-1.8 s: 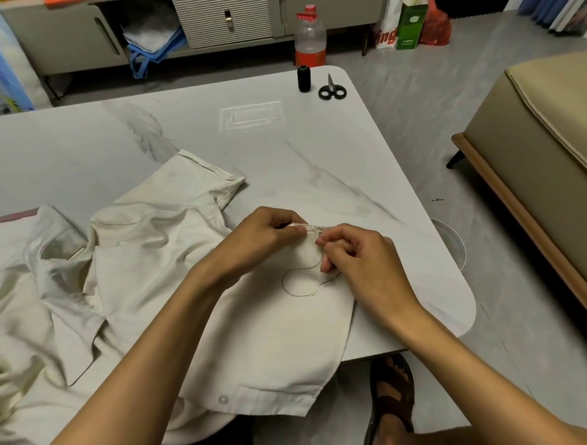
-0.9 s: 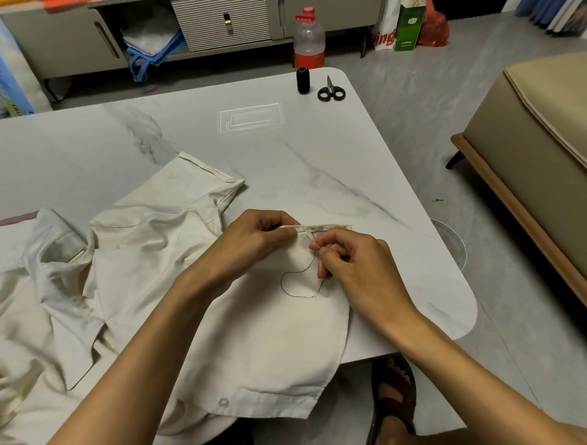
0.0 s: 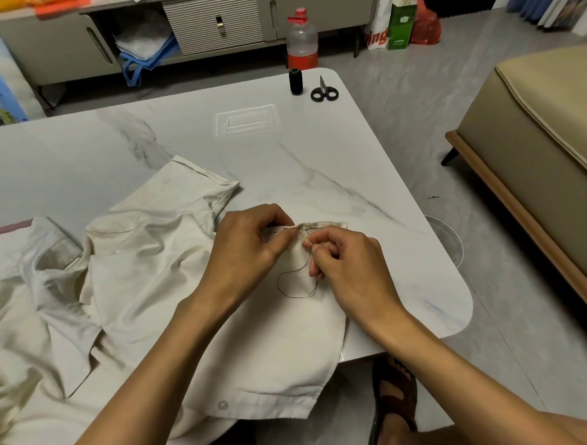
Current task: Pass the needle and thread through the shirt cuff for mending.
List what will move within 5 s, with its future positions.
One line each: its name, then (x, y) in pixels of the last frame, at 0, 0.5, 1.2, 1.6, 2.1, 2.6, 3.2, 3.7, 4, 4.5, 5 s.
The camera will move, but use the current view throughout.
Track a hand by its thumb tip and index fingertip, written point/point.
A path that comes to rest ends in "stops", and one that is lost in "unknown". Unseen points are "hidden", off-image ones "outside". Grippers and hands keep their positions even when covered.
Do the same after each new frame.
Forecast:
white short-sleeved shirt: (156, 278) (158, 279) (157, 281) (152, 283) (152, 286) (153, 286) (147, 296) (139, 304) (140, 308) (135, 310) (134, 312)
sewing needle with black thread: (305, 237) (309, 239) (312, 239) (306, 228) (315, 233) (335, 206) (316, 196) (337, 189) (383, 191) (404, 186) (385, 215)
left hand: (294, 226)/(291, 233) (296, 227)/(294, 236) (303, 234)/(304, 235) (296, 229)/(300, 229) (297, 233)/(297, 232) (295, 233)/(294, 236) (257, 250)/(268, 248) (221, 271)/(251, 264) (228, 276)/(254, 268) (244, 283)/(249, 266) (245, 285)/(247, 269)
right hand: (320, 243)/(304, 247) (320, 239)/(307, 246) (324, 238)/(325, 231) (332, 211)/(330, 214) (309, 240)/(306, 244) (335, 203)/(329, 202) (314, 213)/(304, 216) (339, 215)/(329, 212) (386, 219)/(383, 218) (403, 218)/(387, 211) (386, 252)/(371, 251)

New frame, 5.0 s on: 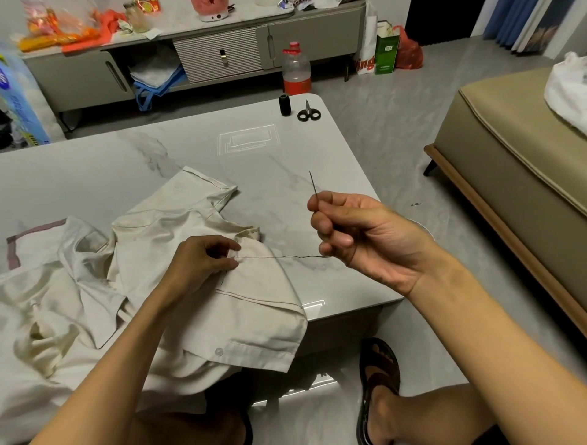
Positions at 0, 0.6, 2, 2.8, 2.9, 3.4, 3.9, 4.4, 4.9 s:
white short-sleeved shirt: (151, 280) (144, 275) (145, 268) (145, 269) (145, 269) (147, 269) stops
sewing needle with black thread: (314, 187) (253, 238) (238, 254) (245, 251) (246, 252) (245, 253) (246, 246) (267, 228) (265, 223)
left hand: (238, 264)/(239, 251) (243, 264)/(243, 242) (239, 272)/(243, 242) (245, 271)/(249, 238) (246, 272)/(251, 238) (249, 272)/(254, 239) (250, 270)/(257, 234) (227, 233)/(230, 213) (263, 224)/(267, 224)
right hand: (317, 211)/(307, 209) (268, 241)/(255, 245) (246, 253)/(233, 253) (255, 247)/(239, 248) (257, 250)/(240, 250) (258, 253)/(243, 253) (257, 243)/(250, 234) (274, 222)/(275, 215) (272, 224)/(275, 214)

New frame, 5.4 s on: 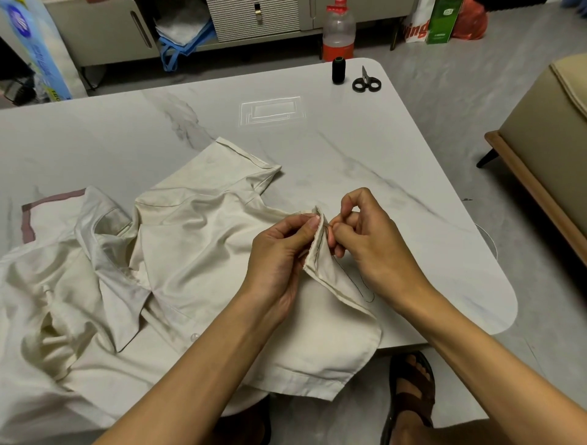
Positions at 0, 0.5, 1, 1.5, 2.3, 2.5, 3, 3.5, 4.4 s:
white short-sleeved shirt: (186, 269) (187, 268) (192, 268) (191, 269) (169, 275) (181, 276) (190, 276) (190, 276) (204, 253)
sewing needle with black thread: (325, 221) (315, 216) (322, 203) (266, 165) (252, 197) (297, 199) (363, 205) (425, 205) (357, 227)
left hand: (322, 220)/(327, 221) (329, 225)/(331, 225) (337, 211)/(338, 212) (272, 176)/(277, 179) (243, 204)/(245, 212) (293, 206)/(293, 206) (358, 212)/(350, 222) (333, 248)/(343, 254) (341, 217)/(337, 233)
right hand: (337, 225)/(342, 218) (339, 221)/(344, 219) (363, 221)/(367, 222) (387, 217)/(379, 210) (392, 213)/(376, 204) (360, 209)/(354, 201) (359, 216)/(345, 217) (419, 216)/(416, 220) (369, 237)/(361, 245)

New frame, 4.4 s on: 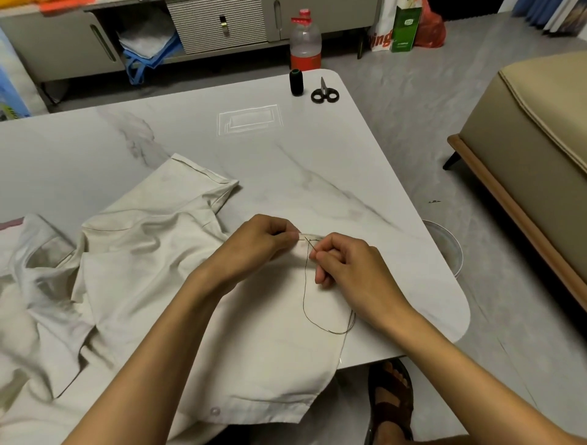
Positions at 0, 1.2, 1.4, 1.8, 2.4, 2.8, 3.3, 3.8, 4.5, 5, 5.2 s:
sewing needle with black thread: (309, 243) (307, 247) (307, 248) (308, 246) (311, 241) (312, 243) (316, 246) (307, 231) (327, 217) (333, 203) (339, 196)
left hand: (294, 234)/(291, 250) (290, 235)/(296, 247) (290, 235)/(296, 247) (295, 233)/(296, 246) (300, 235)/(296, 238) (302, 238)/(299, 241) (308, 243)/(307, 244) (296, 235)/(295, 235) (294, 243)/(289, 243) (292, 247)/(289, 248) (285, 252)/(284, 251)
right hand: (321, 253)/(313, 261) (324, 256)/(309, 264) (324, 256)/(311, 264) (327, 255)/(311, 262) (321, 247)/(311, 261) (320, 247)/(310, 258) (329, 248)/(328, 247) (359, 204)/(351, 216) (326, 219)/(318, 225) (329, 215)/(320, 212) (328, 208)/(319, 211)

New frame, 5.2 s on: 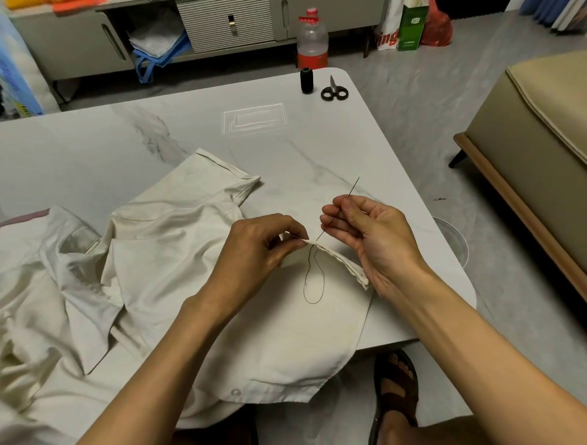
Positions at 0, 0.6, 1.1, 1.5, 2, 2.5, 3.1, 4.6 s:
white short-sleeved shirt: (175, 273) (164, 290) (164, 298) (165, 303) (164, 303) (156, 298) (150, 283) (149, 283)
sewing needle with black thread: (353, 188) (352, 181) (391, 200) (380, 193) (386, 228) (308, 235) (264, 268) (264, 266)
left hand: (301, 241)/(300, 240) (241, 264)/(261, 263) (260, 261)/(271, 248) (273, 285)/(275, 266) (271, 285)/(272, 262) (267, 282)/(270, 267) (261, 281)/(263, 255) (262, 278)/(264, 250)
right hand: (342, 199)/(333, 202) (344, 205)/(332, 209) (389, 225)/(375, 227) (371, 217)/(359, 224) (383, 253)/(373, 263) (315, 250)/(304, 257) (274, 266)/(260, 266) (278, 265)/(258, 262)

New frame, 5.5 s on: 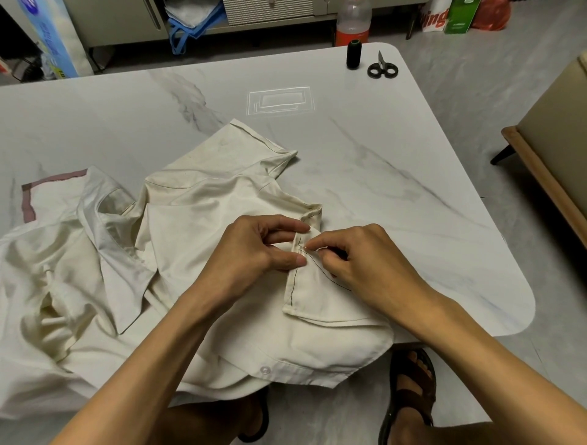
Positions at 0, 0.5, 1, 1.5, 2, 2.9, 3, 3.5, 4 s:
white short-sleeved shirt: (188, 250) (188, 252) (189, 250) (190, 251) (192, 250) (197, 251) (197, 252) (197, 253) (201, 253)
sewing needle with black thread: (305, 249) (307, 251) (317, 241) (317, 243) (343, 216) (325, 210) (322, 209) (323, 207) (335, 205)
left hand: (304, 264)/(308, 231) (309, 270)/(315, 237) (310, 266)/(313, 226) (318, 269)/(326, 232) (290, 225)/(293, 210) (332, 213)/(340, 218) (332, 213)/(338, 217) (339, 217)/(338, 215) (351, 217)/(352, 218)
right hand: (318, 247)/(299, 243) (319, 251)/(301, 249) (330, 233)/(317, 227) (327, 245)/(324, 233) (350, 214)/(362, 206) (345, 217)/(355, 208) (344, 217)/(354, 208) (341, 209)/(353, 209) (366, 232)/(355, 232)

